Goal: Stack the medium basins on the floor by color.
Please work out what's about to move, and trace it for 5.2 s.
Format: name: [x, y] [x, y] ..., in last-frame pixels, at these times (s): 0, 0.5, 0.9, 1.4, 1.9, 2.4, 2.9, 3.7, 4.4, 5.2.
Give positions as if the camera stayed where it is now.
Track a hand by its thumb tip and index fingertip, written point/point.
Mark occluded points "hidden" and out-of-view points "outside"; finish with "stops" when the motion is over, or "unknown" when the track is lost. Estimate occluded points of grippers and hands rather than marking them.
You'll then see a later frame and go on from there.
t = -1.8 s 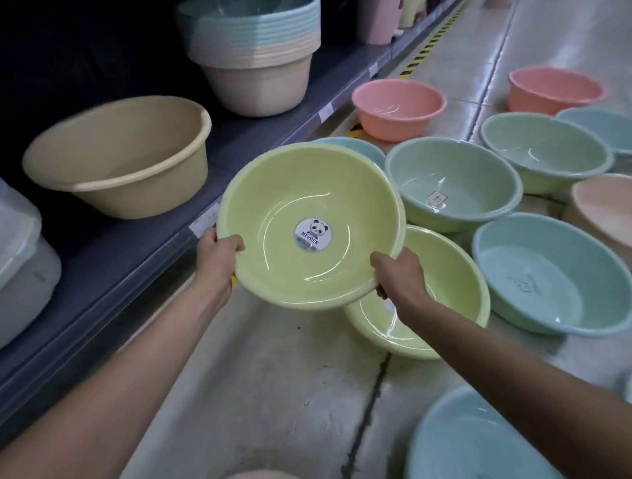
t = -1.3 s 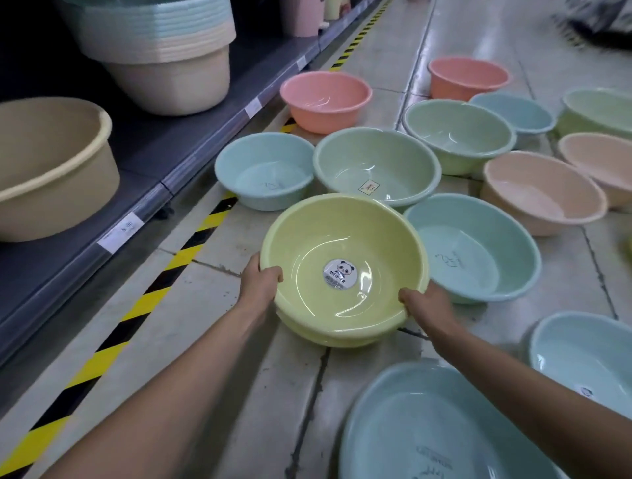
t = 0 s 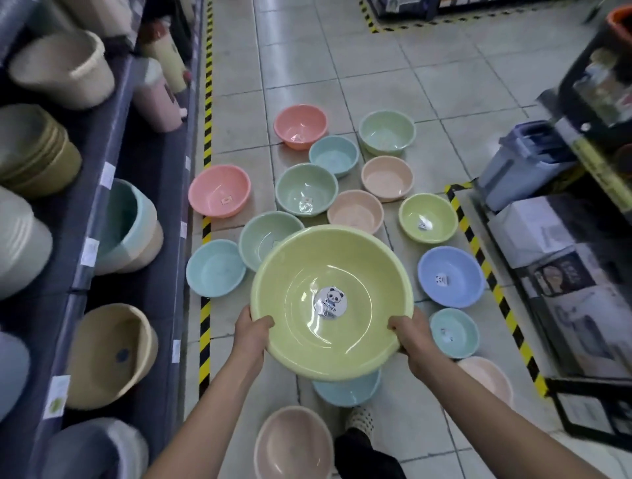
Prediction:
yellow-green basin with panda sticker: [332, 301] [343, 288] [377, 267] [436, 285] [450, 287] [441, 306] [441, 313] [426, 227] [447, 298] [466, 290]
small light blue basin stack with sticker: [385, 309] [385, 309] [385, 309] [385, 309] [385, 309] [385, 309] [385, 309] [385, 309] [385, 309] [380, 324]
left hand: [272, 326]/[270, 305] [308, 299]/[303, 276] [338, 232]/[339, 219] [413, 189]/[419, 181] [454, 225]/[449, 224] [436, 261]/[434, 257] [432, 265]/[431, 263] [406, 209]/[403, 208] [423, 258]/[421, 257] [370, 302]/[363, 298]
right hand: [391, 328]/[389, 309] [451, 314]/[448, 292] [459, 266]/[460, 256] [497, 261]/[504, 257] [521, 267]/[523, 264] [482, 297]/[487, 299] [473, 301]/[478, 300] [453, 230]/[455, 230] [471, 289]/[479, 290] [405, 320]/[417, 322]

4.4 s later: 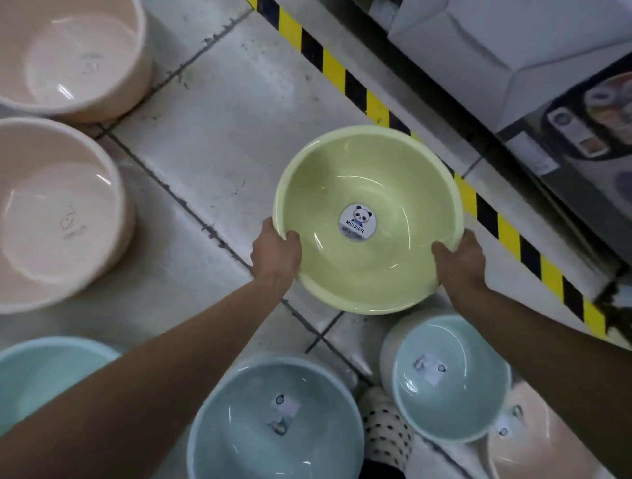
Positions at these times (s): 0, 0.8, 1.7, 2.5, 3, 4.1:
yellow-green basin with panda sticker: [368, 219] [388, 225] stops
small light blue basin stack with sticker: [276, 423] [285, 429] [291, 363] [287, 358] stops
left hand: [288, 233]/[282, 227] [221, 459]/[204, 439] [215, 401]/[216, 388] outside outside outside
right hand: [435, 244]/[449, 230] [334, 441]/[361, 404] [342, 403]/[348, 386] outside outside outside

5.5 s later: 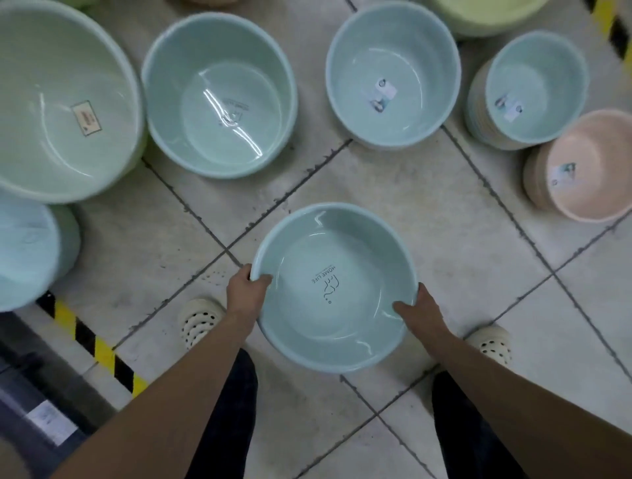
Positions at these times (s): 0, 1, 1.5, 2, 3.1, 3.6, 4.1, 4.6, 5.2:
medium teal basin: [334, 286] [187, 50] [224, 91] [76, 77] outside outside outside hidden hidden
left hand: [267, 277]/[269, 271] [132, 110]/[129, 101] [181, 146]/[177, 140] [41, 167]/[26, 168] outside outside outside unknown
right hand: [389, 304]/[400, 291] [275, 32]/[280, 24] [293, 77]/[294, 61] [194, 28]/[182, 9] outside outside outside unknown

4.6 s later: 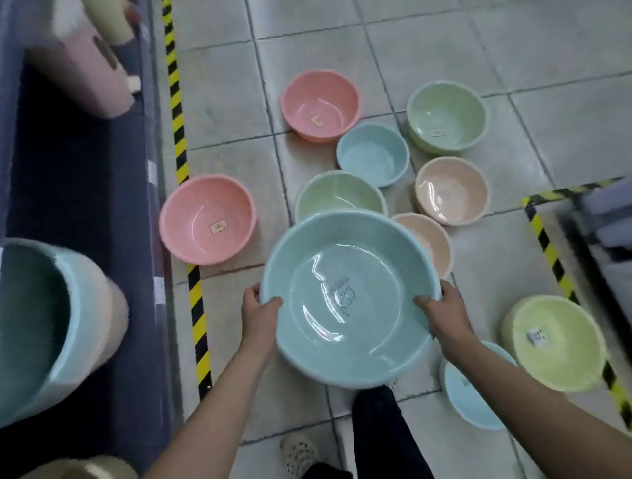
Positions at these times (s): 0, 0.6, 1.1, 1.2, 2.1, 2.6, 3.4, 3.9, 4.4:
medium teal basin: [351, 297] [499, 246] [442, 253] [433, 254] [429, 258] [471, 201] [462, 190] [456, 185] [394, 143]
left hand: [282, 302]/[272, 289] [436, 239]/[427, 227] [400, 246]/[394, 237] [392, 248]/[388, 239] [396, 248]/[396, 244] [431, 182]/[428, 179] [426, 179]/[427, 177] [419, 173]/[417, 172] [356, 139]/[348, 138]
right hand: [419, 302]/[420, 284] [552, 268]/[547, 258] [478, 268]/[478, 264] [467, 268]/[468, 264] [460, 273]/[463, 273] [499, 232]/[502, 228] [484, 212]/[484, 209] [479, 206]/[482, 196] [422, 149]/[419, 142]

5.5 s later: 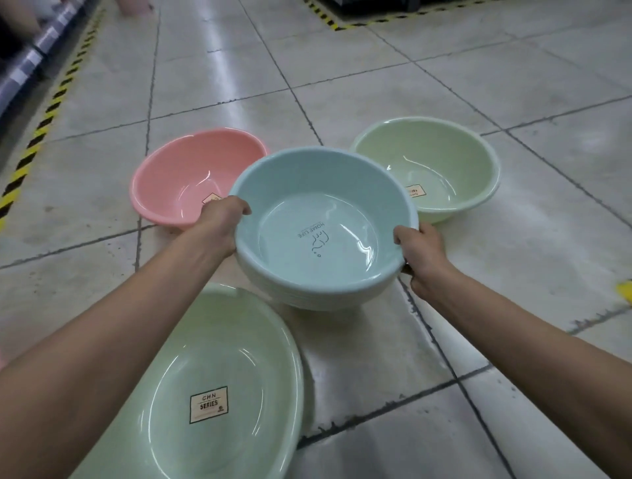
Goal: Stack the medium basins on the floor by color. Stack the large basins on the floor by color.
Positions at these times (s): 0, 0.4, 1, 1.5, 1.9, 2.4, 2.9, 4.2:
medium teal basin: [324, 223] [537, 285] outside outside outside hidden hidden hidden
large green basin: [197, 390] [197, 390] [197, 390] [197, 390] [197, 390] [180, 424] [184, 368] [430, 164]
left hand: [248, 214]/[247, 210] [419, 240]/[413, 237] outside [609, 333]/[576, 327] [355, 246]/[360, 242] [92, 429]/[62, 402] [85, 413]/[80, 388] [368, 164]/[366, 155]
right hand: [395, 239]/[393, 229] [612, 342]/[621, 318] outside outside [466, 284]/[468, 262] [266, 397]/[288, 354] [280, 331]/[284, 312] [487, 184]/[490, 174]

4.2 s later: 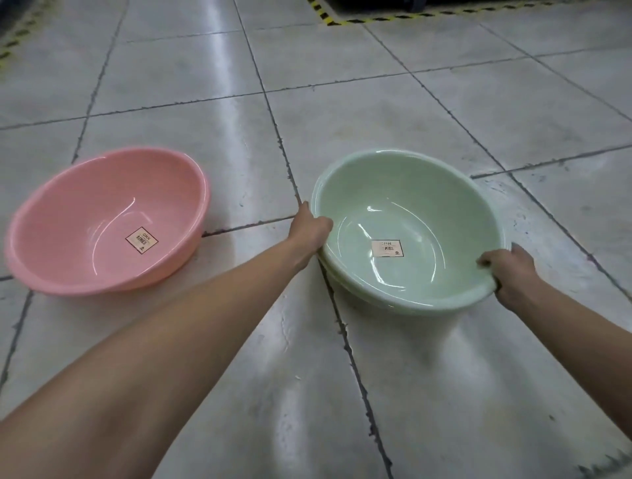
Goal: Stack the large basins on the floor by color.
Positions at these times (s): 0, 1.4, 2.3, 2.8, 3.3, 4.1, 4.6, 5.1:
large green basin: [409, 230] [78, 233] outside outside outside hidden hidden hidden
left hand: [328, 226]/[329, 209] outside outside unknown
right hand: [479, 264]/[484, 247] [176, 228]/[185, 211] outside outside outside unknown

